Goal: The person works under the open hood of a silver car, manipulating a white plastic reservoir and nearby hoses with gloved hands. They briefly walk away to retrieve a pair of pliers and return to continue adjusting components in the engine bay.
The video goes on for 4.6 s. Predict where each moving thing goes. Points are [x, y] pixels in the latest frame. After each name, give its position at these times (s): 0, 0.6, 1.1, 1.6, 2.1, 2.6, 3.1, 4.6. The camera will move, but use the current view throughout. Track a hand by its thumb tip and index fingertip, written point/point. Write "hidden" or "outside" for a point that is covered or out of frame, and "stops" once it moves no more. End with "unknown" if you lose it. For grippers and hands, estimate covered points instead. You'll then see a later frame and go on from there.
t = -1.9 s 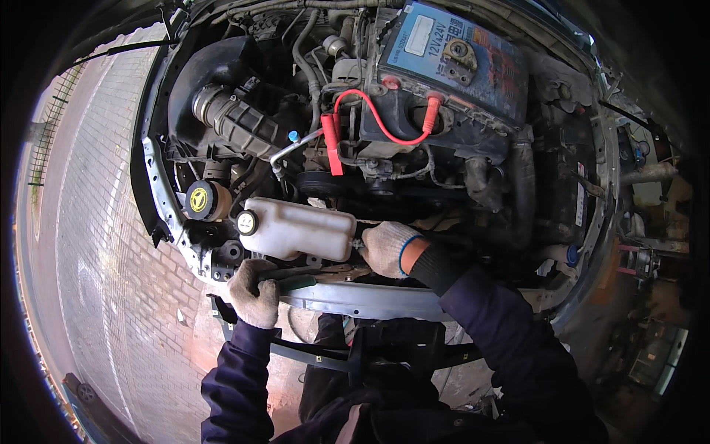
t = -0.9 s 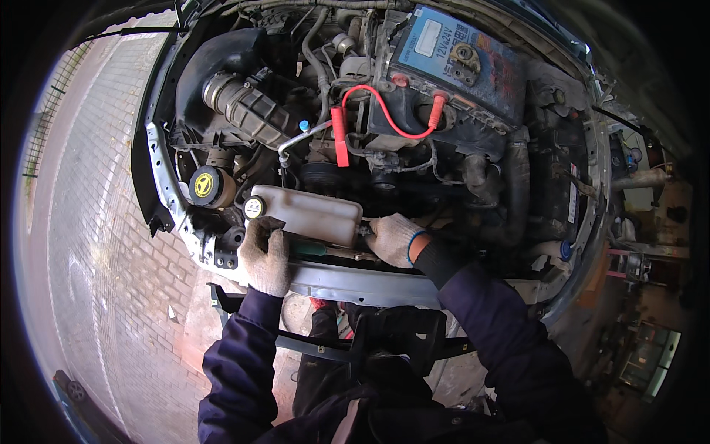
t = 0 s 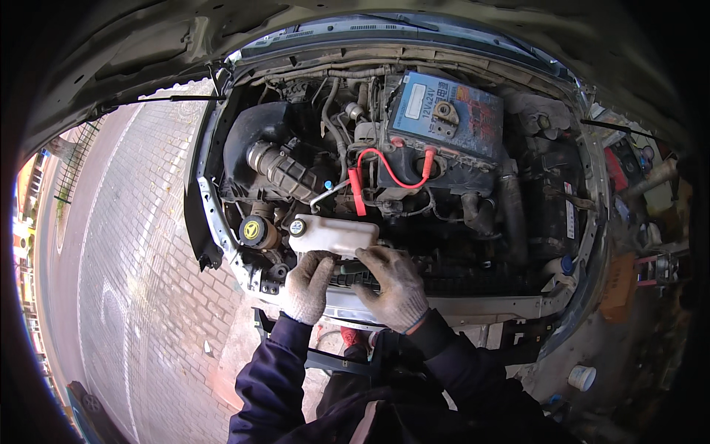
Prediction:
green-handled locking pliers: [348, 270] [359, 286] [357, 305] [350, 307] [351, 302] [355, 305] [356, 303] [336, 294]
left hand: [328, 260]/[333, 260] [339, 289]/[326, 300] [338, 332]/[355, 345] [339, 344]/[332, 346] [347, 341]/[354, 352] [350, 339]/[355, 344] [354, 338]/[347, 335] [305, 332]/[294, 333]
right hand: [360, 284]/[363, 254] [376, 283]/[379, 278] [372, 314]/[374, 309] [346, 342]/[346, 331] [348, 342]/[344, 333] [356, 335]/[355, 326] [362, 323]/[363, 316] [359, 298]/[325, 307]

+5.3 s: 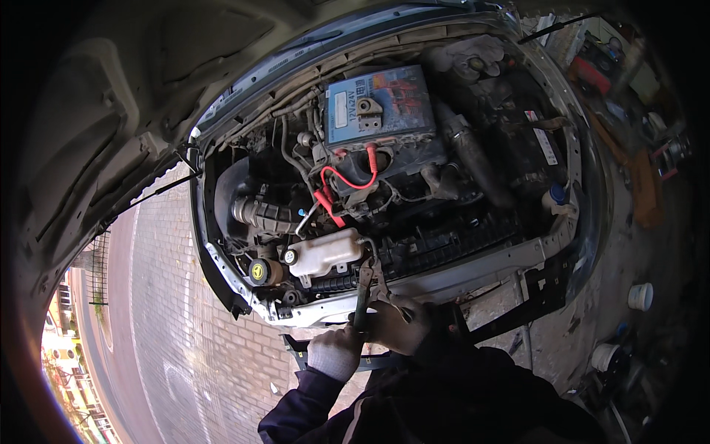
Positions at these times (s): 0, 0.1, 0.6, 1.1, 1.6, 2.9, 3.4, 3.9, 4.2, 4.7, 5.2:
green-handled locking pliers: [369, 287] [372, 286] [375, 285] [376, 283] [378, 284] [365, 289] [361, 307] [373, 317] [415, 290] [462, 242] [469, 238]
white plastic coolant reservoir: [325, 253] [325, 253] [325, 253] [325, 253] [325, 253] [308, 250] hidden hidden hidden [315, 263] [324, 266]
left hand: [359, 335]/[347, 341] [362, 336]/[351, 340] [370, 334]/[359, 338] [373, 333]/[362, 338] [378, 333]/[366, 340] [358, 239]/[355, 234] [384, 256]/[371, 254] [372, 266]/[372, 265] [375, 269]/[370, 269] [381, 272]/[371, 272] [384, 273]/[377, 276]
right hand: [396, 296]/[361, 304] [401, 295]/[365, 304] [415, 286]/[370, 304] [415, 280]/[371, 300] [412, 285]/[375, 300] [353, 308]/[349, 314] [351, 318]/[350, 329] [371, 344]/[367, 346] [409, 327]/[406, 320] [443, 280]/[440, 265] [447, 280]/[444, 257]

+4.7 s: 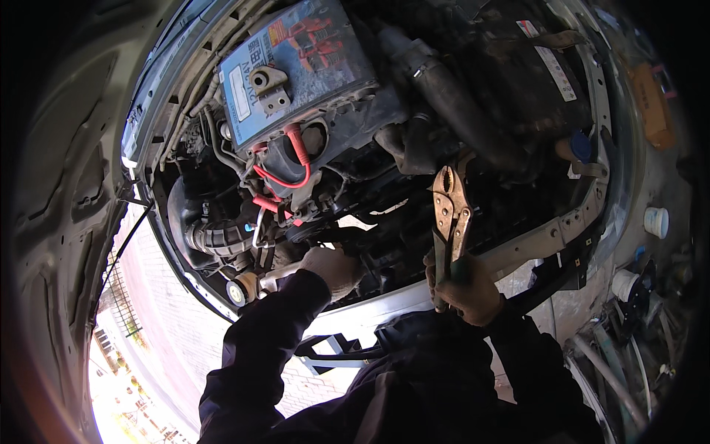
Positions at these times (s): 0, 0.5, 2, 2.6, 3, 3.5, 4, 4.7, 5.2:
green-handled locking pliers: [450, 228] [460, 225] [453, 217] [449, 221] [448, 219] [448, 224] [443, 218] [350, 311] [339, 302]
white plastic coolant reservoir: [284, 275] [294, 276] [286, 263] [286, 260] [281, 261] [282, 262] [290, 262] stops
left hand: [359, 267]/[350, 265] [363, 269]/[357, 270] [354, 281]/[333, 224] [354, 275]/[333, 237] [349, 275]/[333, 241] [350, 275]/[333, 244] [352, 284]/[327, 269] [349, 349]/[351, 347] [336, 329]/[340, 333]
right hand: [431, 286]/[425, 262] [434, 289]/[427, 257] [432, 269]/[425, 242] [430, 274]/[423, 246] [423, 274]/[420, 248] [423, 278]/[420, 250] [426, 272]/[418, 244] [361, 353]/[358, 349] [358, 315]/[332, 321]

